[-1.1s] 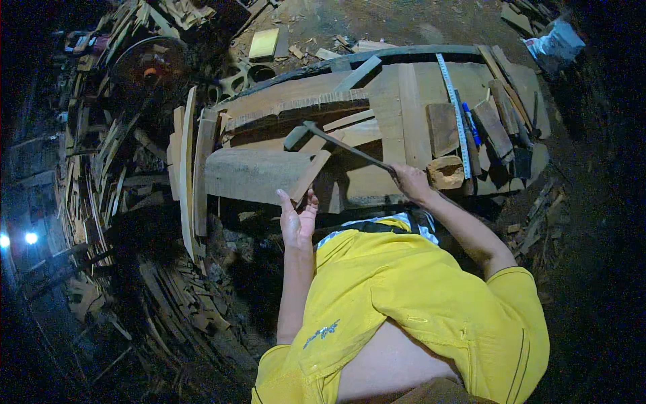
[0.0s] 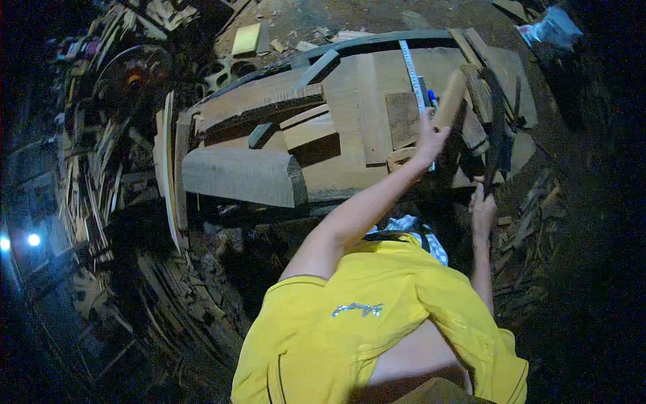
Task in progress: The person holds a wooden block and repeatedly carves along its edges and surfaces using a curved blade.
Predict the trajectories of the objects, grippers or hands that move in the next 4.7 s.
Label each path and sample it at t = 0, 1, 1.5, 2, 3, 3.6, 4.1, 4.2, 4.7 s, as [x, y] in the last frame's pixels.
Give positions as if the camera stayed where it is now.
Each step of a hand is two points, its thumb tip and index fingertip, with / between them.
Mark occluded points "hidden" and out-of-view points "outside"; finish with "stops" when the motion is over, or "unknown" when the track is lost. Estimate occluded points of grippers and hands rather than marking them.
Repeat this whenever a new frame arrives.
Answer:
long curved dark blade: [497, 134] [425, 141] [402, 147] [370, 152] [357, 135] [346, 165] [352, 155] [352, 155] [332, 162]
thick pale rectangular wooden block: [308, 127] [339, 125] [340, 122] [296, 132] [243, 191] [248, 196] [253, 199] [251, 199] [246, 191]
left hand: [445, 129]/[429, 108] [333, 136]/[310, 121] [335, 129]/[318, 125] [308, 152]/[293, 128] [251, 209]/[230, 204] [254, 220]/[234, 207] [254, 228]/[237, 213] [254, 227]/[236, 211] [257, 222]/[236, 204]
right hand: [476, 187]/[475, 182] [433, 199]/[435, 187] [409, 193]/[408, 195] [391, 199]/[392, 194] [387, 181]/[385, 169] [383, 203]/[380, 190] [383, 193]/[380, 182] [385, 195]/[382, 185] [371, 196]/[367, 183]

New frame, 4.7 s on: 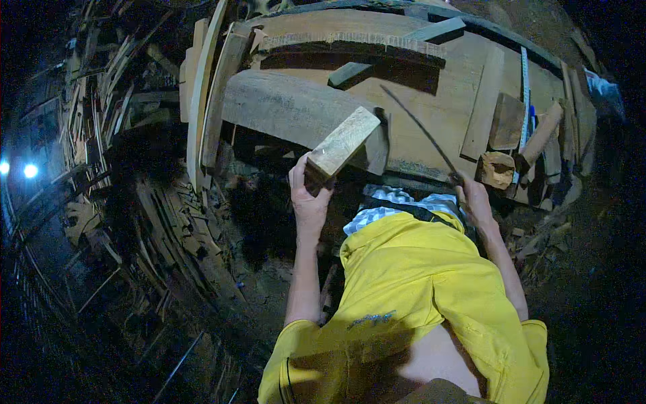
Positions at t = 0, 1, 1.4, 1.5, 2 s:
long curved dark blade: [425, 134] [390, 116] [386, 142] [391, 142] [360, 167]
thick pale rectangular wooden block: [342, 145] [353, 142] [347, 156] [344, 162] [356, 158]
left hand: [330, 183]/[307, 155] [350, 175]/[326, 146] [341, 178]/[310, 170] [351, 184]/[299, 168] [368, 196]/[310, 165]
right hand: [457, 187]/[456, 172] [435, 161]/[432, 147] [441, 188]/[434, 170] [443, 191]/[438, 173] [423, 194]/[417, 175]

